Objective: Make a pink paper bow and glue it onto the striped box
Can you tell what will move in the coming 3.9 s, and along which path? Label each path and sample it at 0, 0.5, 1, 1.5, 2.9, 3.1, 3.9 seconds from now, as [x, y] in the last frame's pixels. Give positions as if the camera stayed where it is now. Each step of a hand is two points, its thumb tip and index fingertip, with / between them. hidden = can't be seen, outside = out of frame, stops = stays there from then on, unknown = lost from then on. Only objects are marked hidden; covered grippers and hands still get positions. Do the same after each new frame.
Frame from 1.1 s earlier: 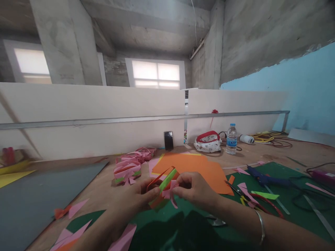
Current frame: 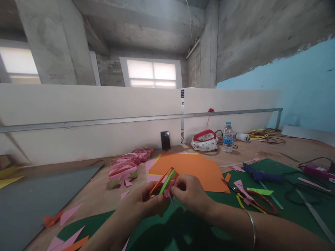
pink paper bow: [169, 191] [168, 191] [167, 193] [151, 190] [120, 189] [122, 186] [122, 186]
orange and green striped box: [163, 186] [163, 186] [165, 186] [148, 191] [119, 185] stops
left hand: [171, 190]/[173, 190] [171, 192]/[173, 189] [171, 195]/[173, 188] [145, 183]/[144, 177] [114, 187]/[112, 183] [111, 181]/[109, 176] [169, 195]/[170, 201]
right hand: [174, 189]/[177, 194] [172, 192]/[177, 193] [169, 194]/[171, 181] [168, 191]/[171, 181] [174, 218]/[166, 219] [174, 218]/[167, 220] [166, 200]/[176, 204]

